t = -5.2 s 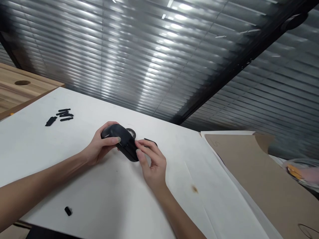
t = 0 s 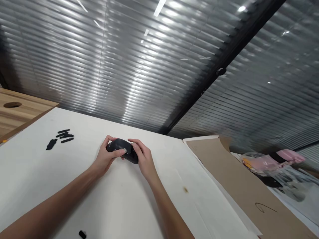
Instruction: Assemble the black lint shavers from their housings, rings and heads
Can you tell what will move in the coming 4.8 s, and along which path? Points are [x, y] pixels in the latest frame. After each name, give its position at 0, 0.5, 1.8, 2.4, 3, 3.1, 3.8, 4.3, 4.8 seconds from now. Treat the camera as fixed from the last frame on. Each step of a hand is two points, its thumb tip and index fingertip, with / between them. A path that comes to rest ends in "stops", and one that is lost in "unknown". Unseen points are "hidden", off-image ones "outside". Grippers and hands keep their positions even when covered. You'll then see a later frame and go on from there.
black lint shaver body: [122, 149] [121, 152] [121, 148] [112, 157] [119, 172] [119, 173] [115, 174] [120, 179] [123, 181]
black shaver head ring: hidden hidden hidden [135, 141] [133, 155] [133, 157] [135, 164] stops
left hand: [126, 150]/[115, 143] [127, 156]/[114, 145] [118, 138]/[119, 137] [114, 139]/[121, 147] [126, 147]/[130, 165] [127, 147]/[131, 161] [128, 152]/[130, 167] [132, 152]/[132, 158] [133, 156]/[135, 156]
right hand: [133, 142]/[126, 141] [131, 144]/[124, 148] [119, 156]/[124, 144] [132, 145]/[129, 136] [133, 144]/[127, 148] [132, 144]/[131, 149] [135, 150]/[122, 159] [131, 151]/[119, 148] [133, 152]/[122, 148]

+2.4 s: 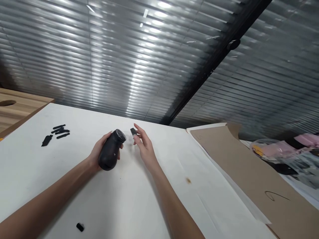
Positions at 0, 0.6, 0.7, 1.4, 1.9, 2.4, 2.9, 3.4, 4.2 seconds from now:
black lint shaver body: [111, 150] [118, 165] [119, 165] [113, 167] [120, 172] [123, 173] [122, 173] [118, 170] [118, 166]
black shaver head ring: [134, 133] [132, 147] [132, 149] [133, 157] [135, 156] [136, 156] [135, 156] [133, 155] [131, 154]
left hand: [112, 132]/[120, 139] [125, 139]/[129, 157] [125, 139]/[131, 153] [127, 144]/[130, 159] [130, 144]/[132, 150] [132, 148]/[134, 148] [130, 147]/[134, 148] [128, 145]/[132, 145] [128, 143]/[131, 141]
right hand: [131, 137]/[129, 128] [131, 136]/[126, 141] [130, 136]/[130, 142] [132, 142]/[120, 152] [129, 144]/[118, 141] [132, 144]/[120, 141] [131, 144]/[120, 142] [130, 145]/[124, 140] [128, 145]/[122, 136]

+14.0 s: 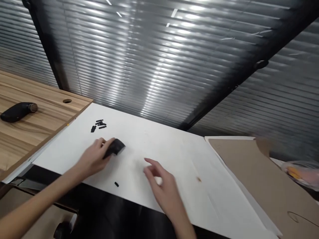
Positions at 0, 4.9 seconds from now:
black lint shaver body: [114, 147] [138, 135]
left hand: [107, 153]/[111, 138] [137, 139]/[139, 130]
right hand: [149, 172]/[148, 161] outside

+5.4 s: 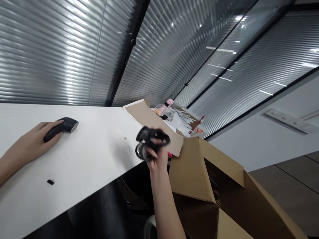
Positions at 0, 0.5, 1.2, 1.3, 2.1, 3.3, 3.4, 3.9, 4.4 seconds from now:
black lint shaver body: [61, 128] [67, 127] [67, 128] [67, 127] [54, 128] [57, 142] [55, 142] [58, 138] [51, 146]
bunch of black plastic rings: [151, 142] [131, 120] [127, 123] stops
black shaver head ring: hidden hidden hidden hidden [122, 129] [72, 127] [70, 126] [75, 123] hidden
left hand: [59, 129]/[62, 120] [63, 131]/[68, 122] [64, 131]/[69, 123] [65, 131]/[70, 122] [51, 120]/[59, 118] [60, 122]/[69, 123] [61, 122]/[69, 122] [62, 122]/[70, 127] [63, 125]/[70, 132]
right hand: [151, 140]/[151, 133] [129, 121]/[131, 112] [125, 128]/[125, 117] [126, 130]/[127, 119] [118, 130]/[122, 133] [69, 116]/[61, 119] [69, 116]/[59, 118] [64, 116]/[55, 114] unknown

